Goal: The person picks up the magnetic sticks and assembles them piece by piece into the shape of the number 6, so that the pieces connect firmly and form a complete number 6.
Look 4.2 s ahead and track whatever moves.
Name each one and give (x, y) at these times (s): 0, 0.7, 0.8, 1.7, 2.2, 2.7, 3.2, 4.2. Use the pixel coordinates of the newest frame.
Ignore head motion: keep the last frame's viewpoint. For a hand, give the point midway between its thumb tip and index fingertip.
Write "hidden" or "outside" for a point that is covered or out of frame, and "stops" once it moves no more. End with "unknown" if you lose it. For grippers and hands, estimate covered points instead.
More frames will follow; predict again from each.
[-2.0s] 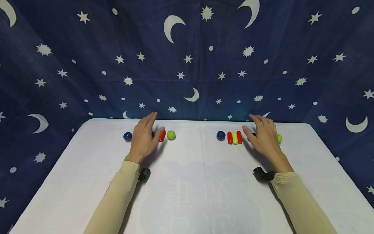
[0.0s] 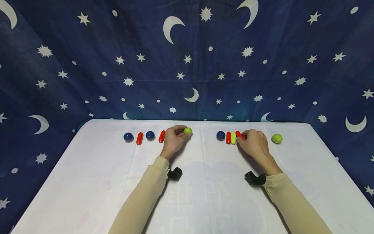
red magnetic stick: (240, 135) (229, 127) (223, 127) (198, 131) stops
right hand: (244, 136) (229, 128) (223, 126) (199, 130) (199, 131) (198, 130) (199, 129) (220, 133)

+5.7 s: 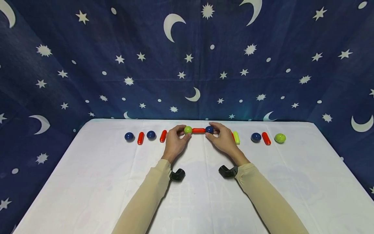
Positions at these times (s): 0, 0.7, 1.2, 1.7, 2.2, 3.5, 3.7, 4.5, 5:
red magnetic stick: (163, 136) (163, 136) (163, 136) (163, 136) (164, 136) (176, 138) (184, 140) (188, 139) (188, 138)
left hand: (189, 130) (189, 129) (187, 127) (175, 126) (169, 132) (178, 135) (184, 137) (189, 137) (190, 138)

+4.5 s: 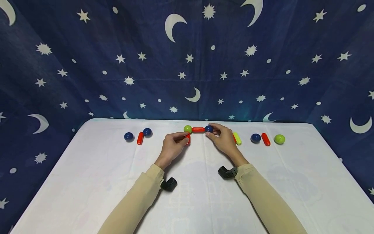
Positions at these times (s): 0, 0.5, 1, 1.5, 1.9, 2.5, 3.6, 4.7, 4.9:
blue magnetic ball: (147, 132) (147, 132) (147, 132) (147, 132) (147, 132) (148, 132) (180, 147) (187, 148) (187, 148)
left hand: (189, 137) (190, 138) (189, 138) (165, 125) (150, 126) (149, 130) (182, 148) (188, 150) (189, 150)

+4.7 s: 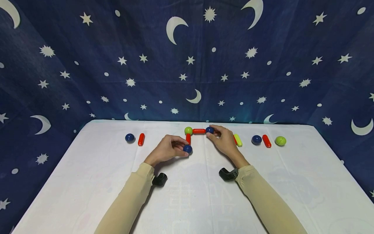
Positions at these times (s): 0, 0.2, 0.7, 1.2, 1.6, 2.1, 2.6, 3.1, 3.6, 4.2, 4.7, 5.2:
left hand: (189, 151) (189, 151) (189, 151) (189, 150) (189, 149) (189, 145) (190, 145) (182, 140) (159, 129) (145, 134) (143, 137) (145, 138)

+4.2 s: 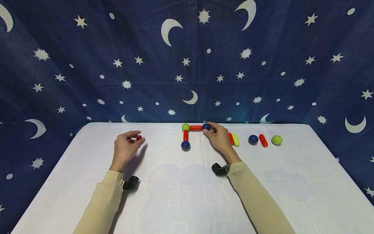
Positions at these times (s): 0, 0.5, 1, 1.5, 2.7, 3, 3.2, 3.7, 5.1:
red magnetic stick: (138, 138) (139, 139) (139, 141) (152, 139) (186, 156) stops
left hand: (142, 136) (140, 139) (142, 140) (153, 140) (189, 157) (190, 157) (189, 155) (185, 153) (121, 135)

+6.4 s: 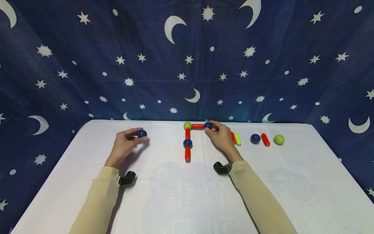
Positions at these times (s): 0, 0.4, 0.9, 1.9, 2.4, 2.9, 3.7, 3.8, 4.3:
blue magnetic ball: (142, 134) (167, 142) (182, 162) (185, 165) stops
left hand: (144, 134) (169, 144) (186, 165) (190, 169) (190, 168) (185, 153) (190, 143) stops

